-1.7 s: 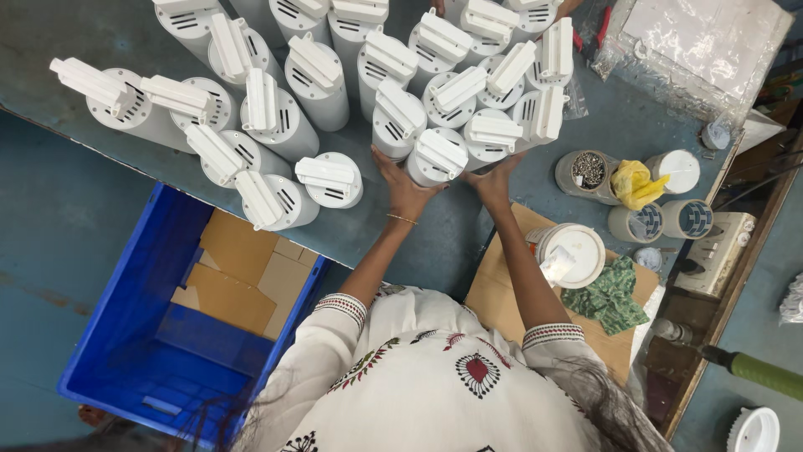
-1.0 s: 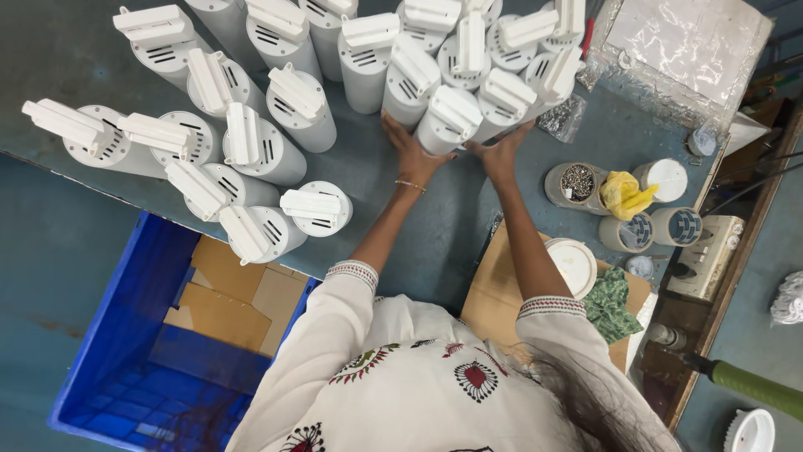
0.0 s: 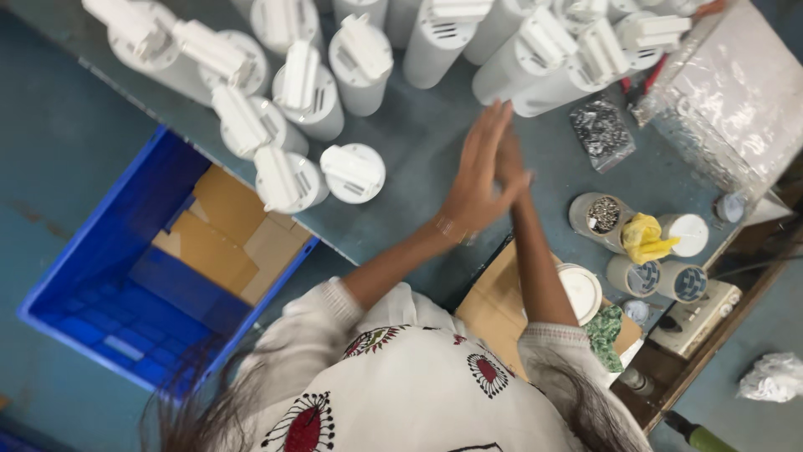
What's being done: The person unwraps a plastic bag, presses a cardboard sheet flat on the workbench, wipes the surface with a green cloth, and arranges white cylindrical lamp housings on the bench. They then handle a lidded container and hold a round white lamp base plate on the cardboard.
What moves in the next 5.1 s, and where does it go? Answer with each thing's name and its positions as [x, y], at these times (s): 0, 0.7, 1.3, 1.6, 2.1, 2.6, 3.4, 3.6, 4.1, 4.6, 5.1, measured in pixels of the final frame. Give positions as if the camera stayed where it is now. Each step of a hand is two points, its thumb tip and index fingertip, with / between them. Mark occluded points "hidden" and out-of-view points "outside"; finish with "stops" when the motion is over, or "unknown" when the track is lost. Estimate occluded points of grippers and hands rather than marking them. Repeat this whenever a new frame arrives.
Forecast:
white cylindrical lamp housing: [230, 65] [235, 60] [268, 61] [288, 82] [305, 100] [334, 110] [317, 115] [320, 117] [337, 126] [384, 138] [375, 139]
white cylindrical lamp housing: [257, 127] [257, 125] [283, 126] [308, 144] [333, 156] [368, 159] [354, 160] [356, 162] [363, 176] [390, 201] [379, 245]
white cylindrical lamp housing: [290, 181] [303, 171] [322, 180] [339, 197] [354, 214] [389, 215] [390, 207] [390, 207] [402, 211] [441, 157] [425, 170]
white cylindrical lamp housing: [354, 172] [354, 172] [360, 168] [360, 158] [385, 163] [427, 151] [410, 154] [408, 153] [407, 156] [448, 88] [448, 88]
white cylindrical lamp housing: [309, 97] [309, 97] [328, 93] [346, 98] [366, 105] [390, 101] [375, 101] [378, 103] [390, 106] [416, 84] [408, 83]
white cylindrical lamp housing: [285, 23] [285, 23] [285, 23] [285, 23] [285, 23] [285, 23] [282, 23] [313, 37] [327, 57] [356, 79] [347, 79]
white cylindrical lamp housing: [360, 67] [360, 67] [360, 67] [360, 67] [360, 67] [360, 67] [360, 67] [360, 67] [384, 43] [392, 27] [383, 14]
left hand: [518, 170]/[492, 106] [198, 91]/[223, 61] [240, 49]/[248, 27] [249, 59]/[270, 45] [271, 93]/[287, 91] [300, 115]/[313, 99] [249, 20]/outside [270, 30]/[309, 25] [293, 67]/[321, 51] [328, 99]/[332, 72] [317, 101]/[320, 76]
right hand: [462, 147]/[486, 104] [341, 226]/[380, 180] [327, 229]/[367, 183] [310, 226]/[356, 175] [326, 239]/[379, 187] [359, 241]/[362, 232] [362, 231]/[379, 197] [361, 230]/[381, 193] [373, 229]/[423, 178] [412, 198]/[463, 158] [397, 198]/[450, 170]

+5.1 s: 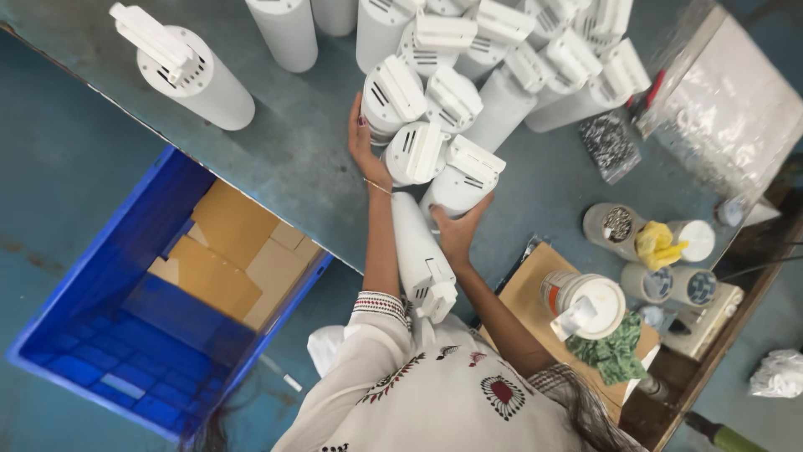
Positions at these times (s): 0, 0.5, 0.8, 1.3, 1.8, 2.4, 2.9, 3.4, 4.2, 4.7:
white cylindrical lamp housing: [420, 254] [421, 238] [423, 233] [422, 243] [473, 203] [489, 203] [491, 208] [487, 213] [519, 141] [535, 93]
white cylindrical lamp housing: [460, 181] [455, 199] [460, 212] [510, 194] [510, 194] [512, 197] [551, 123] stops
white cylindrical lamp housing: [503, 103] [503, 103] [503, 103] [503, 103] [503, 103] [503, 103] [503, 103] [497, 119] [552, 165] [574, 120]
left hand: [360, 119]/[359, 96] [355, 121]/[353, 94] [357, 123]/[352, 94] [356, 123]/[353, 97] [383, 158]/[356, 136] [482, 238]/[461, 186] [482, 238]/[463, 186] [475, 235]/[455, 187] [498, 175]/[480, 124] [514, 148]/[485, 71]
right hand: [433, 208]/[482, 181] [423, 223]/[442, 204] [436, 232]/[452, 210] [438, 255]/[434, 251] [491, 206]/[453, 215] [494, 228]/[499, 217] [493, 158]/[526, 144] [455, 149]/[495, 115] [490, 191]/[512, 179] [508, 156]/[522, 146]

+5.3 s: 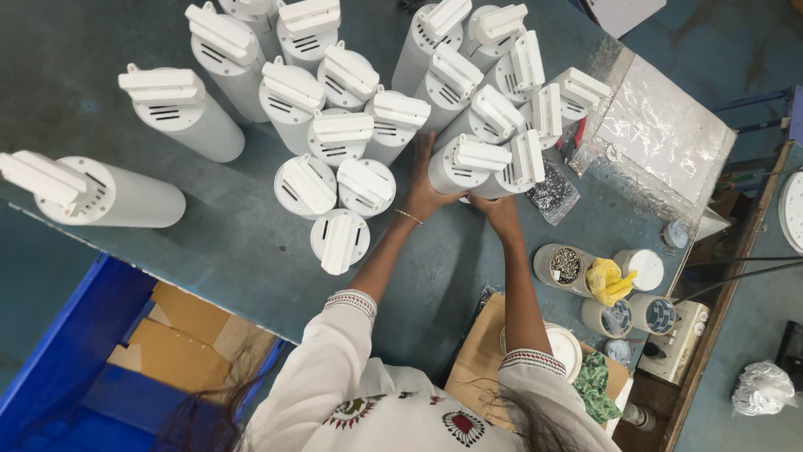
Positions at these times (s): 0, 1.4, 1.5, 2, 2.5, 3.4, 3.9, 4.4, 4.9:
white cylindrical lamp housing: [105, 193] [105, 193] [105, 193] [105, 193] [101, 186] [260, 139] [280, 118] [293, 93] [294, 67]
white cylindrical lamp housing: [339, 239] [372, 195] [380, 188] [399, 178] [401, 174] [394, 186] [393, 186] [391, 190] [389, 191]
white cylindrical lamp housing: [365, 187] [394, 158] [398, 149] [402, 134] [397, 138] stops
white cylindrical lamp housing: [305, 187] [327, 163] [334, 161] [353, 148] [339, 165] stops
white cylindrical lamp housing: [339, 137] [358, 115] [362, 106] [355, 87] [347, 97] stops
white cylindrical lamp housing: [184, 114] [184, 114] [184, 114] [184, 114] [184, 114] [172, 111] [216, 77] [244, 45] [245, 16]
left hand: [466, 195]/[427, 134] [364, 221]/[293, 147] [371, 215]/[299, 141] [383, 201]/[327, 115] [157, 193]/[30, 201] [268, 172]/[137, 102] [302, 156]/[189, 83] [325, 132]/[216, 60] [333, 101]/[217, 30]
right hand: [469, 197]/[475, 180] [352, 224]/[390, 171] [359, 220]/[385, 176] [385, 215]/[397, 188] [376, 248]/[386, 224] [369, 226]/[404, 191] [364, 217]/[372, 204] stops

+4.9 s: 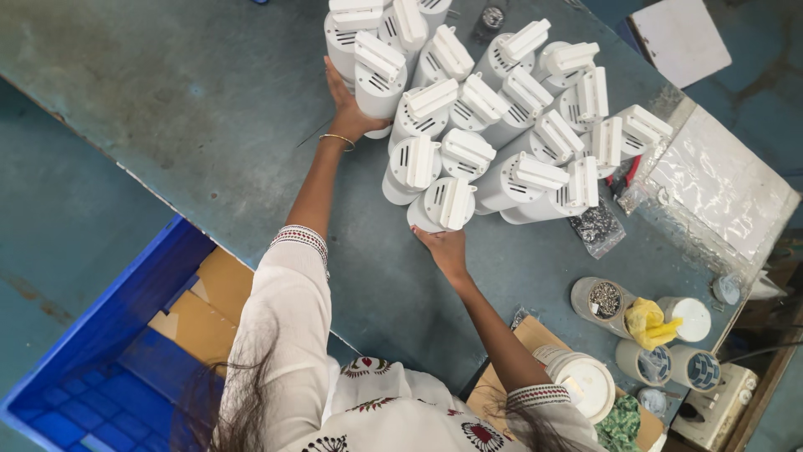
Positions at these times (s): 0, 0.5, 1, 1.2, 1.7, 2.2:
white cylindrical lamp housing: [379, 84] [389, 67] hidden hidden hidden hidden
white cylindrical lamp housing: [351, 38] [359, 21] hidden hidden hidden hidden
left hand: [405, 118]/[322, 47] [400, 106]/[340, 34] [379, 263]/[378, 231] [403, 360]/[411, 354] outside outside
right hand: [414, 228]/[422, 218] [415, 223]/[441, 203] [423, 240]/[442, 225] [424, 340]/[427, 328] outside outside

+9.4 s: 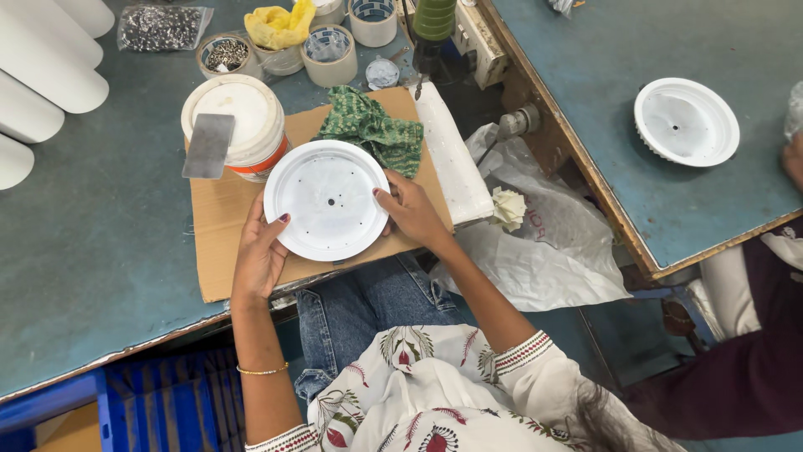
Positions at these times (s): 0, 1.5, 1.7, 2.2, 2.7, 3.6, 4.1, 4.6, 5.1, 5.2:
left hand: [286, 217]/[278, 185] [287, 215]/[277, 182] [287, 215]/[277, 182] [287, 217]/[277, 183] [288, 215]/[277, 183] [289, 217]/[276, 181] [303, 223]/[282, 184] [300, 219]/[284, 187] [281, 208]/[283, 188] [277, 208]/[283, 188]

